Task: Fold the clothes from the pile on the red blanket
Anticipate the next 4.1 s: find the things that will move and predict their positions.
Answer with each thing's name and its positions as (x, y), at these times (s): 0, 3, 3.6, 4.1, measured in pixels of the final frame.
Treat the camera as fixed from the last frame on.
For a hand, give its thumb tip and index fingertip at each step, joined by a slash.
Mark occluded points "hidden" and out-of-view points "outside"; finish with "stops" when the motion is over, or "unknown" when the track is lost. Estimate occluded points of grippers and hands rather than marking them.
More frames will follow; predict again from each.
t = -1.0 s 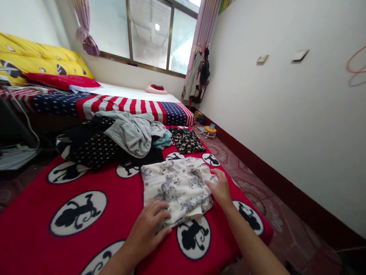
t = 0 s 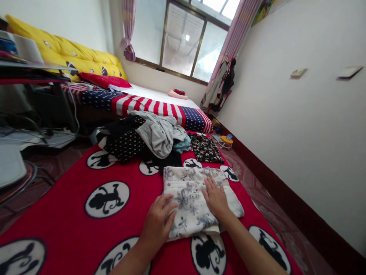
white floral shirt: (197, 199) (207, 146) stops
right hand: (204, 188)/(204, 179) (200, 170)/(200, 170) (190, 178)/(187, 176) (191, 178)/(187, 177)

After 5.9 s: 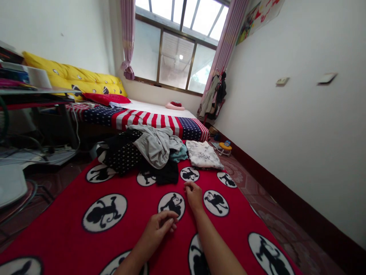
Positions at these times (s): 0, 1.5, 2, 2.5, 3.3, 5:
pale green long-sleeved shirt: (156, 144) (162, 144) (163, 160) (165, 177) (163, 189) (164, 215)
left hand: (176, 218)/(178, 218) (162, 160)/(159, 158) unknown
right hand: (187, 187)/(184, 185) (186, 187)/(184, 186) (187, 186)/(184, 186) (190, 189)/(188, 188) (192, 182)/(195, 176) (216, 185)/(213, 179)

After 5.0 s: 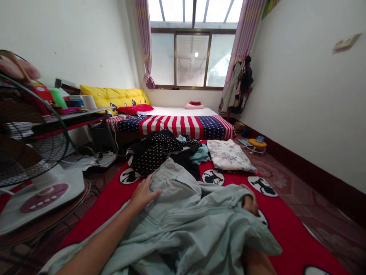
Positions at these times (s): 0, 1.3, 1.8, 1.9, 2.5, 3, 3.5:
pale green long-sleeved shirt: (186, 222) (181, 237) (181, 233) (181, 230) (180, 229) (189, 227) (199, 226)
left hand: (160, 189)/(155, 176) (118, 205)/(116, 201) (132, 242)/(140, 222) outside/(137, 249) (98, 258)/(121, 240) (147, 237)/(164, 224) (175, 255)/(190, 235)
right hand: (246, 193)/(241, 185) (257, 202)/(258, 207) (248, 218)/(246, 203) (237, 259)/(228, 230) (249, 253)/(240, 244) outside/(197, 226) (194, 245)/(186, 227)

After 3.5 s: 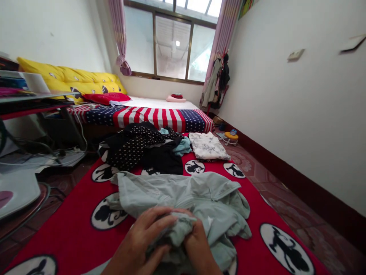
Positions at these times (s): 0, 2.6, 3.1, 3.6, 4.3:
pale green long-sleeved shirt: (183, 210) (176, 155) (170, 198) (170, 213) (173, 215)
right hand: (179, 228)/(171, 213) (236, 146)/(234, 139) (230, 220)/(218, 207) (209, 243)/(207, 243) (212, 192)/(212, 188)

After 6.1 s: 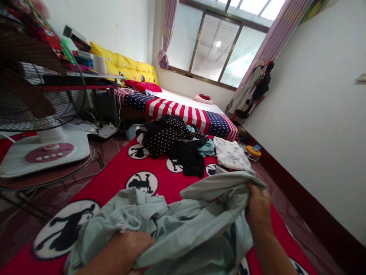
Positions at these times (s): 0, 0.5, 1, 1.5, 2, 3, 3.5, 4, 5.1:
pale green long-sleeved shirt: (183, 225) (179, 204) (189, 194) (190, 190) (186, 202) (186, 204) (189, 205) (188, 199) (181, 198)
right hand: (243, 181)/(233, 180) (252, 159)/(258, 150) (206, 186)/(208, 178) (205, 187)/(207, 178) (205, 187)/(206, 179) (275, 214)/(277, 216) (232, 170)/(231, 170) (224, 163)/(228, 155) (192, 172)/(193, 157)

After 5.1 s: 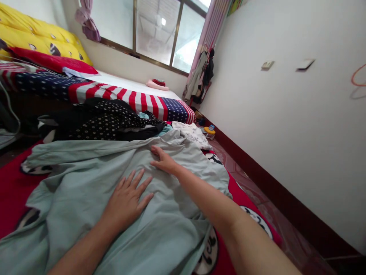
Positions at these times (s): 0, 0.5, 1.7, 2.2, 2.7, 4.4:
pale green long-sleeved shirt: (140, 200) (136, 203) (155, 207) (152, 204) (152, 199) (162, 202)
left hand: (152, 194)/(153, 178) (152, 194)/(152, 177) (146, 208)/(147, 186) (54, 192)/(44, 189) unknown
right hand: (150, 164)/(149, 147) (217, 215)/(210, 192) (151, 182)/(149, 173) (151, 182)/(150, 174) (151, 183)/(149, 175) (154, 182)/(150, 175)

